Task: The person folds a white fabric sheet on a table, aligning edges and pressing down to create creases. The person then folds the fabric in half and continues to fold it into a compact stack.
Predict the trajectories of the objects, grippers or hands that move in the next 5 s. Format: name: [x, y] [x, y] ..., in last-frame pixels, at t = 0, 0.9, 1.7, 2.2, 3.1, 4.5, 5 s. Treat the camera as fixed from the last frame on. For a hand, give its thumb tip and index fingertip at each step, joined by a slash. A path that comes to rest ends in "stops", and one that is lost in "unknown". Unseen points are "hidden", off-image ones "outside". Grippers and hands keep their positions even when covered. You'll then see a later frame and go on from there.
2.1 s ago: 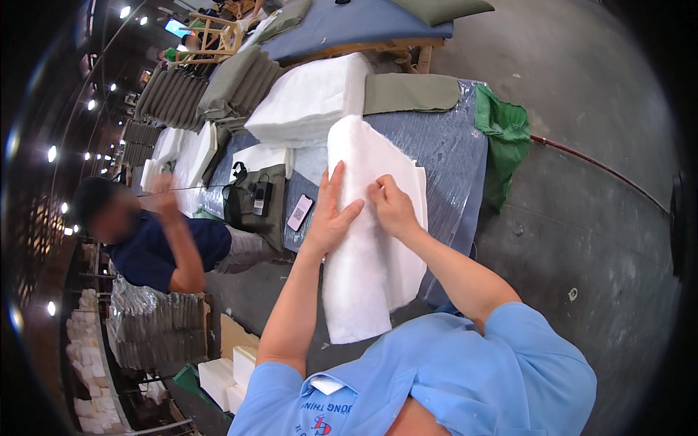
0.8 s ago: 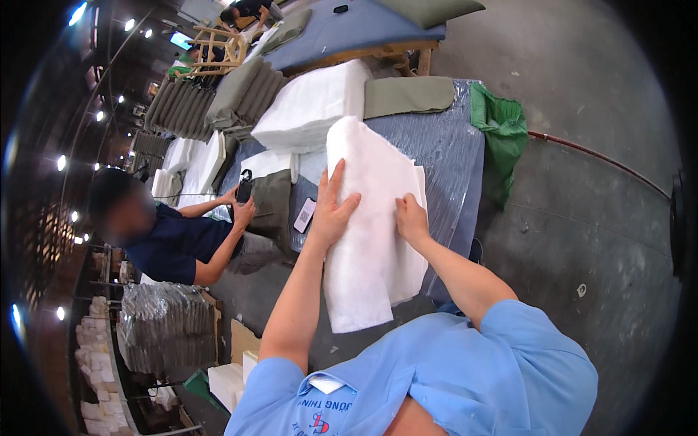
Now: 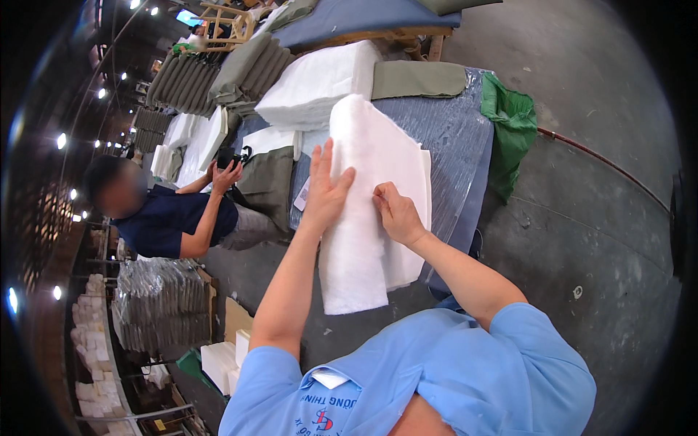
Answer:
white padded fabric sheet: [369, 203] [360, 205] [360, 206] [364, 205] [364, 200] [384, 196] [380, 202]
left hand: [352, 176]/[333, 142] [337, 215]/[330, 176] [338, 244]/[312, 204] [346, 245]/[318, 204] [365, 241]/[350, 200] [384, 242]/[372, 200] [364, 256]/[334, 214]
right hand: [383, 196]/[381, 189] [375, 205]/[379, 207] [364, 238]/[367, 236] [384, 221]/[389, 223] [396, 205]/[396, 202] [419, 208]/[420, 206] [411, 213]/[409, 213]

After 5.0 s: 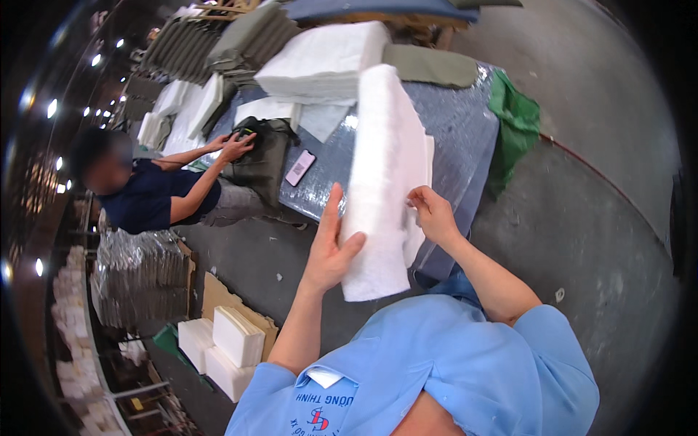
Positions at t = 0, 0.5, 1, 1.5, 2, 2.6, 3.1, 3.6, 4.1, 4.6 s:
white padded fabric sheet: [386, 181] [380, 181] [384, 186] [368, 160] [365, 151] [372, 127] [378, 134] [369, 143] [364, 147] [357, 149]
left hand: [368, 235]/[339, 188] [360, 244]/[337, 204] [324, 229]/[334, 217] [339, 181]/[359, 173] [320, 149]/[300, 103] [333, 114]/[321, 74] [344, 116]/[356, 79] [334, 61]/[343, 52] [346, 84]/[359, 74] [319, 115]/[336, 100]
right hand: [415, 196]/[412, 196] [368, 234]/[378, 236] [403, 224]/[404, 228] [391, 182]/[393, 189] [388, 146]/[385, 152] [411, 73]/[419, 42] [382, 88]/[347, 68] [383, 105]/[354, 78] [408, 66]/[378, 104] [365, 117]/[364, 120]

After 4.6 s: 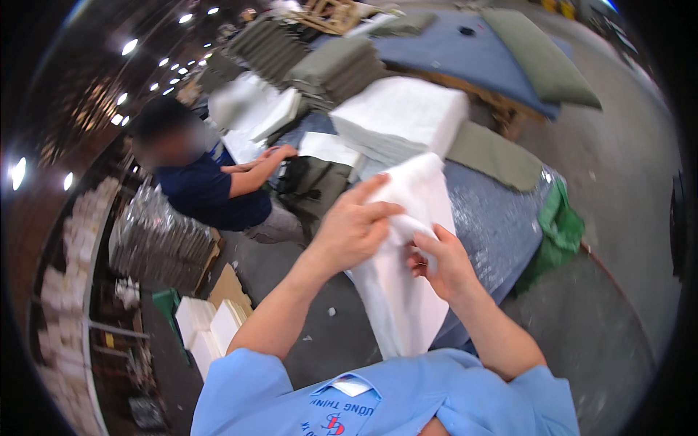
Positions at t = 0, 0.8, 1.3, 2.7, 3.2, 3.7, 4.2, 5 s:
white padded fabric sheet: [401, 262] [413, 243] [404, 251] [402, 257] [409, 258] [400, 256] [414, 245] [410, 274]
left hand: [380, 220]/[400, 209] [381, 202]/[392, 186] [373, 210]/[383, 198] [370, 212]/[380, 199] [377, 215]/[387, 200] [373, 211]/[383, 199] [341, 210]/[371, 194] [430, 239]/[425, 212]
right hand: [420, 234]/[418, 232] [397, 237]/[392, 231] [418, 248]/[421, 228] [425, 235]/[420, 216] [385, 228]/[390, 220] [425, 232]/[425, 216] [446, 254]/[446, 246] [434, 262]/[434, 262]

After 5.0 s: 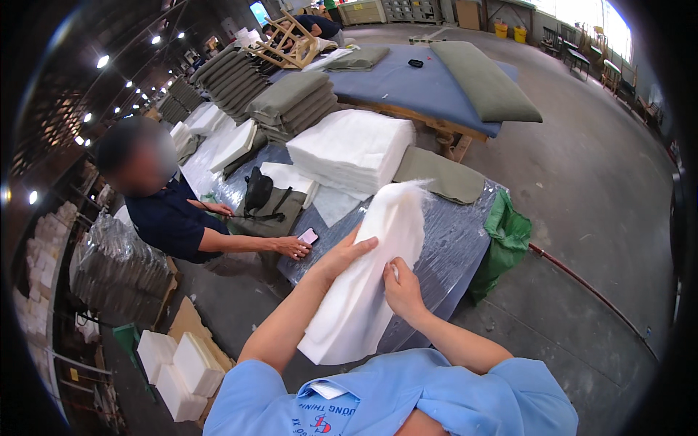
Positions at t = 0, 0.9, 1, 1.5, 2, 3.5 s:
white padded fabric sheet: [366, 277] [373, 269] [375, 270] [377, 265] [372, 269] [362, 280]
left hand: [381, 240]/[374, 222] [394, 220]/[403, 189] [397, 219]/[408, 190] [390, 204]/[394, 175] [399, 224]/[409, 197] [403, 206]/[411, 200]
right hand: [387, 264]/[387, 266] [408, 215]/[401, 223] [410, 197]/[400, 205] [415, 203]/[408, 210] [419, 200]/[409, 205] [414, 199]/[401, 207]

